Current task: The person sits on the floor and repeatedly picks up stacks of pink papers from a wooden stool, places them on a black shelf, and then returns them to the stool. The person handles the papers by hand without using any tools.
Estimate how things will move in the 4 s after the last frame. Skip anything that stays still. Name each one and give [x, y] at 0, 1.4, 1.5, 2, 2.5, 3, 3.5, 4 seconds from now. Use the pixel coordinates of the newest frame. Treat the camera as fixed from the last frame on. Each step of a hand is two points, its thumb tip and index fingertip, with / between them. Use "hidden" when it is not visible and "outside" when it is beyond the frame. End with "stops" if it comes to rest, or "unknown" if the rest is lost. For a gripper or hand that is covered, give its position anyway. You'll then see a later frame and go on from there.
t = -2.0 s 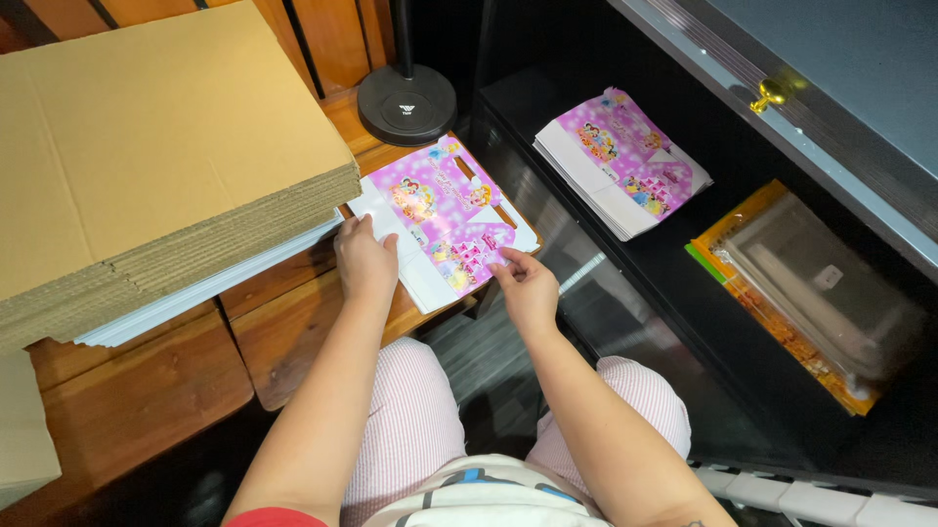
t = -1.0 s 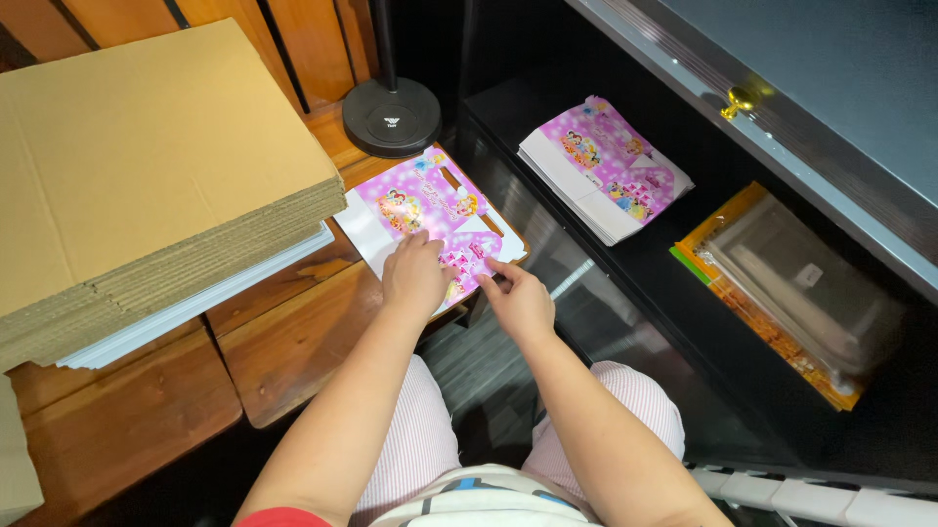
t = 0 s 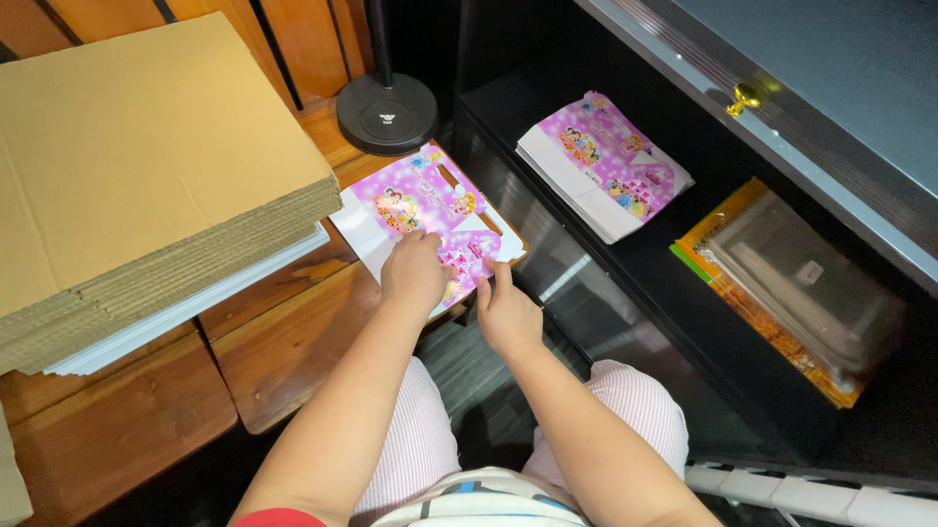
pink princess-print flat paper box: [604, 164] [604, 164] [604, 164] [604, 164] [608, 161] [609, 160] [604, 164] [573, 166]
left hand: [450, 273]/[439, 248] [452, 270]/[440, 249] [451, 259]/[439, 243] [524, 169]/[517, 154] [546, 164]/[521, 134] [543, 157]/[523, 132] [538, 162]/[505, 142] [501, 171]/[464, 133]
right hand: [480, 279]/[487, 270] [482, 278]/[488, 268] [480, 280]/[488, 267] [635, 216]/[664, 209] [622, 224]/[653, 220] [624, 225]/[654, 222] [627, 222]/[663, 215] [595, 241]/[625, 221]

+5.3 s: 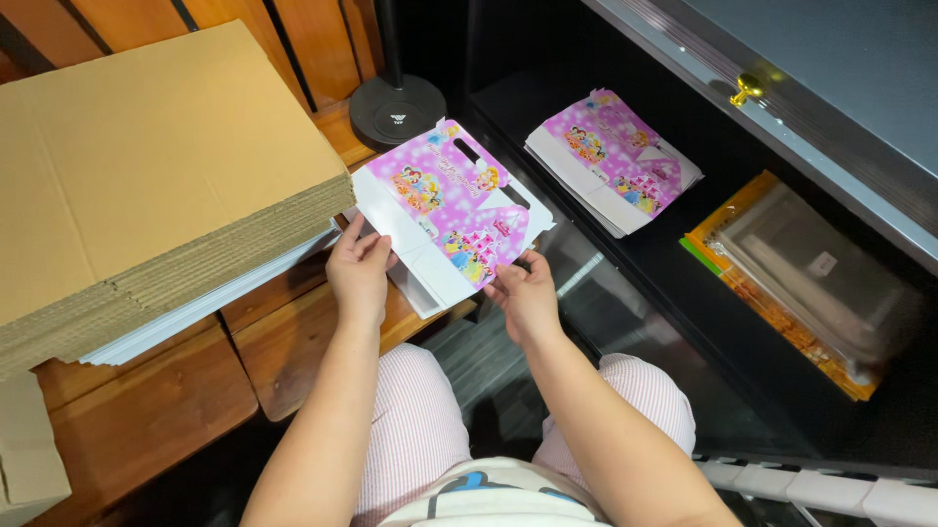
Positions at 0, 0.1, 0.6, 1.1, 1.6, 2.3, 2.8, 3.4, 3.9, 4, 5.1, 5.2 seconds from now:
pink princess-print flat paper box: [450, 214] [446, 217] [438, 228] [438, 228] [437, 230] [437, 221] stops
pink princess-print flat paper box: [614, 160] [614, 160] [614, 160] [614, 160] [614, 160] [614, 160] [614, 160] [614, 160] [614, 160] [614, 160] [630, 139] [632, 138]
left hand: [387, 238]/[358, 216] [385, 242]/[356, 218] [381, 253]/[359, 233] [381, 254]/[360, 236] [389, 253]/[369, 234] [439, 261]/[423, 249] [420, 249]/[423, 245] [430, 247]/[428, 243] [424, 236]/[429, 235] [436, 227]/[440, 223] [558, 169]/[531, 140] [556, 170]/[532, 140]
right hand: [501, 266]/[513, 253] [496, 268]/[509, 256] [483, 274]/[508, 264] [481, 276]/[506, 270] [494, 270]/[510, 268] [462, 291]/[471, 283] [462, 293]/[470, 282] [462, 292]/[471, 284] [498, 270]/[500, 264] [543, 242]/[547, 234] [625, 220]/[661, 216] [626, 220]/[660, 215]

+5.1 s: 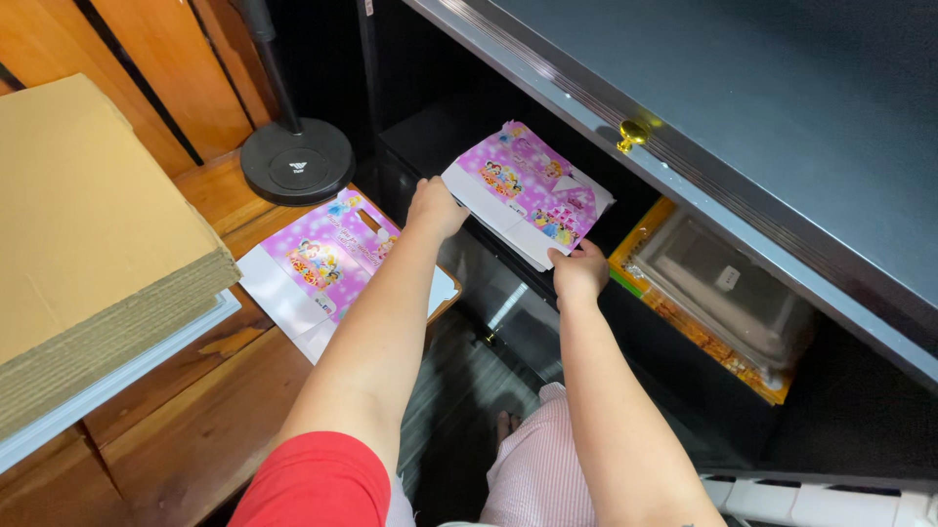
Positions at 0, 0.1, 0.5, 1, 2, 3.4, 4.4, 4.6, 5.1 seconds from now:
pink princess-print flat paper box: [528, 192] [528, 191] [526, 192] [523, 202] [479, 210] [355, 283] stops
left hand: [470, 213]/[440, 184] [467, 214]/[441, 184] [467, 215]/[436, 185] [447, 200]/[422, 190] [413, 217]/[389, 203] [299, 311]/[255, 283] [346, 310]/[334, 289] [358, 312]/[341, 292] [355, 309]/[340, 296]
right hand: [546, 253]/[580, 245] [546, 254]/[578, 245] [547, 256]/[579, 244] [553, 263]/[582, 246] [534, 270]/[544, 258] [394, 341]/[420, 327] [391, 350]/[395, 338] stops

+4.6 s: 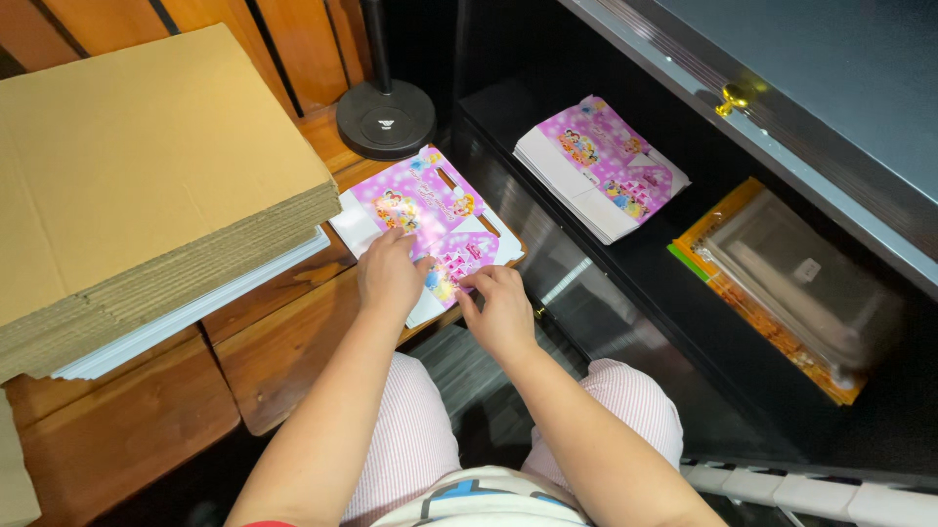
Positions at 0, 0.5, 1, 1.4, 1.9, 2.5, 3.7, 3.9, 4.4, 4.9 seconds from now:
pink princess-print flat paper box: [601, 167] [601, 167] [601, 167] [601, 167] [601, 167] [601, 167] [611, 165] [610, 167] [596, 189] [594, 187]
left hand: [429, 261]/[414, 240] [426, 257]/[413, 244] [427, 256]/[414, 242] [427, 256]/[414, 244] [465, 200]/[449, 186] [546, 165]/[521, 135] [548, 170]/[526, 144] [544, 163]/[506, 144] [544, 189]/[510, 172] [539, 186]/[509, 164]
right hand: [459, 295]/[464, 288] [460, 295]/[464, 288] [460, 294]/[466, 288] [460, 296]/[465, 290] [559, 237]/[558, 234] [644, 211]/[662, 220] [645, 214]/[670, 215] [647, 219]/[670, 212] [642, 224]/[648, 229] [644, 237]/[653, 234]

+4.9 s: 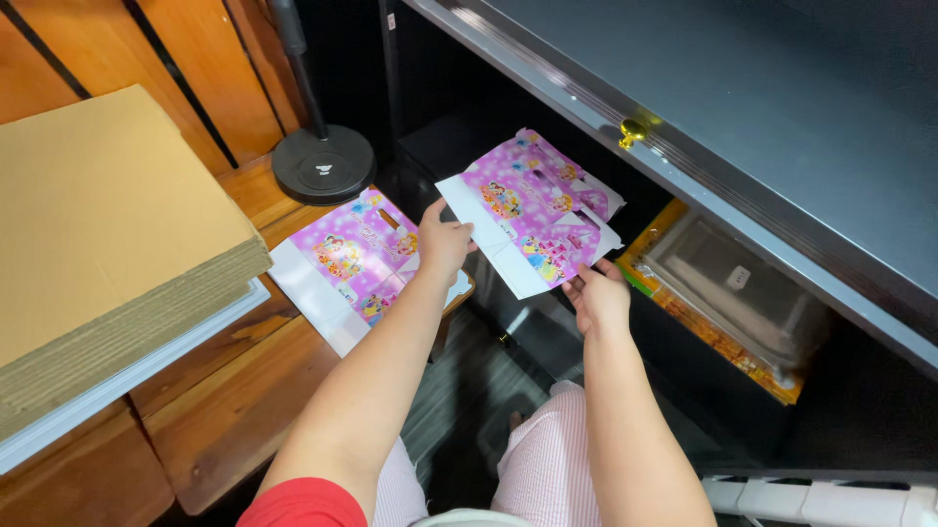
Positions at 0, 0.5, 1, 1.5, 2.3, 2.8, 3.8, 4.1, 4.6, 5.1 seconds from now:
pink princess-print flat paper box: [528, 218] [413, 236] [369, 277] stops
left hand: [471, 223]/[442, 202] [348, 253]/[314, 224] [301, 308]/[268, 277] [302, 310]/[278, 281] [307, 309]/[288, 286] [360, 301]/[349, 282] [365, 304]/[355, 290] stops
right hand: [581, 262]/[590, 257] [479, 278]/[491, 267] [423, 313]/[438, 301] [419, 316]/[441, 301] [417, 314]/[445, 307] [415, 319]/[416, 309] [411, 328]/[417, 326] stops

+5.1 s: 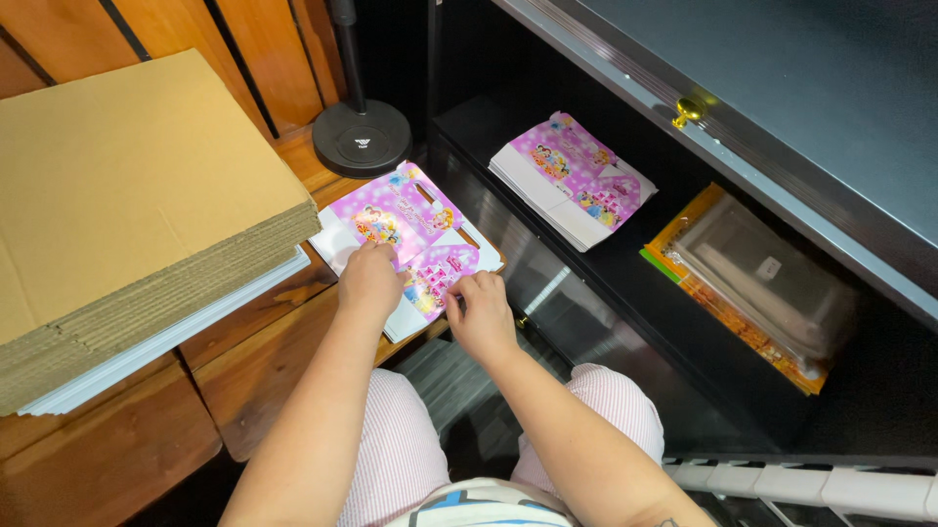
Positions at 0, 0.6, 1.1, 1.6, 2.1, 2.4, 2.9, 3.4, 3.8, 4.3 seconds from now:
pink princess-print flat paper box: [573, 180] [573, 180] [573, 180] [573, 180] [577, 178] [579, 178] [566, 193] [566, 194] [565, 194] [498, 179]
left hand: [402, 274]/[393, 261] [403, 275]/[393, 261] [437, 238]/[417, 222] [510, 183]/[489, 157] [517, 189]/[499, 158] [519, 196]/[497, 164] [502, 184]/[481, 172] [508, 203]/[477, 187] [508, 200]/[486, 179] [426, 193]/[402, 164]
right hand: [449, 301]/[455, 297] [448, 301]/[453, 297] [520, 258]/[525, 249] [604, 225]/[636, 230] [604, 224]/[627, 230] [607, 229]/[627, 233] [602, 238]/[621, 240] [608, 242]/[624, 245] [602, 244]/[618, 243] [552, 244]/[556, 237]

